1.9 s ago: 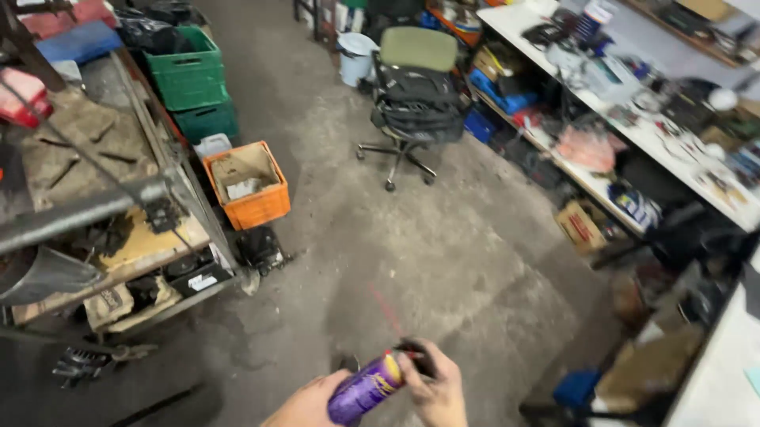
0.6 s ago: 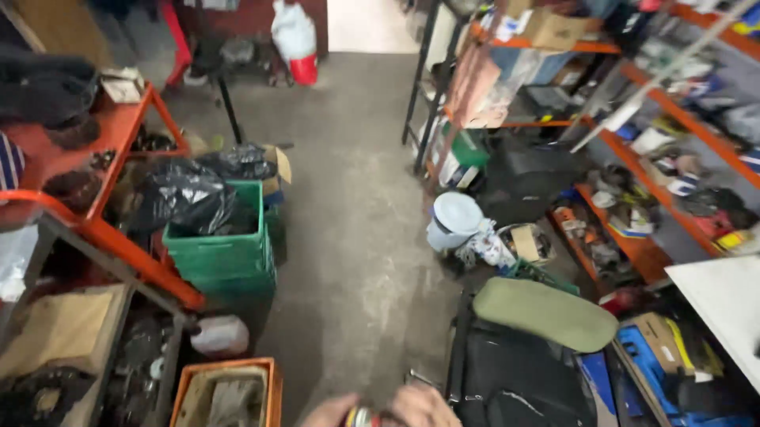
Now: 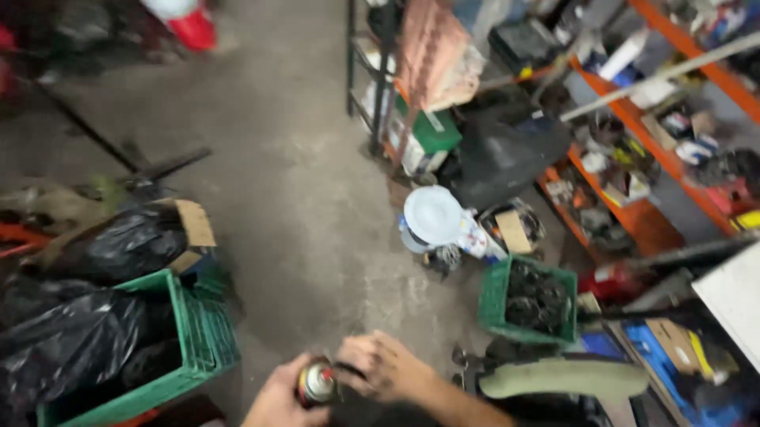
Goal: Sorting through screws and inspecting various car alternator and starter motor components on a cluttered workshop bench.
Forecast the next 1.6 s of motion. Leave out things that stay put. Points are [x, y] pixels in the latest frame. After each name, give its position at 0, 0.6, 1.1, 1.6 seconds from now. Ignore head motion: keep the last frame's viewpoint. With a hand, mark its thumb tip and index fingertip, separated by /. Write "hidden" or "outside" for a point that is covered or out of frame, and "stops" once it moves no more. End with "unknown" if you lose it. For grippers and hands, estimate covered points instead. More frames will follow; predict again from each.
purple spray can: [316, 383] [308, 142] [319, 91] [325, 95]
black spray cap with red straw: [348, 371] [333, 158] [356, 156] hidden
left hand: [331, 405]/[333, 363] [308, 153]/[319, 137] [316, 102]/[330, 88] [340, 115]/[365, 89]
right hand: [339, 370]/[341, 353] [332, 162]/[326, 151] [348, 154]/[356, 154] [339, 107]/[353, 122]

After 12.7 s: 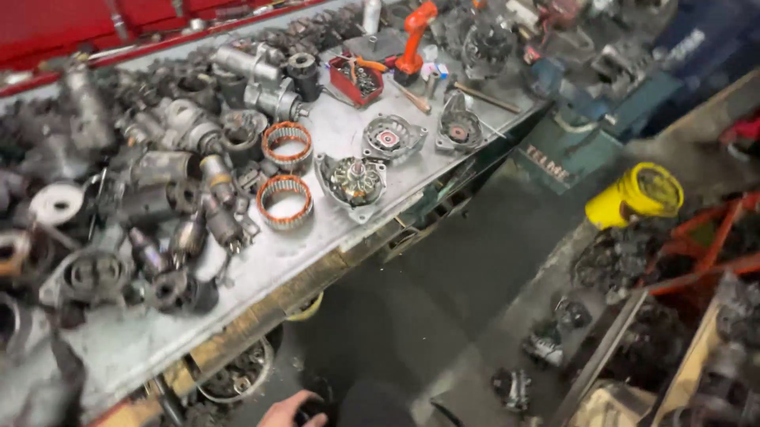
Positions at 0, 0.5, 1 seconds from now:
left hand: [323, 418]/[324, 402] [384, 307]/[388, 305] [435, 233]/[431, 227]

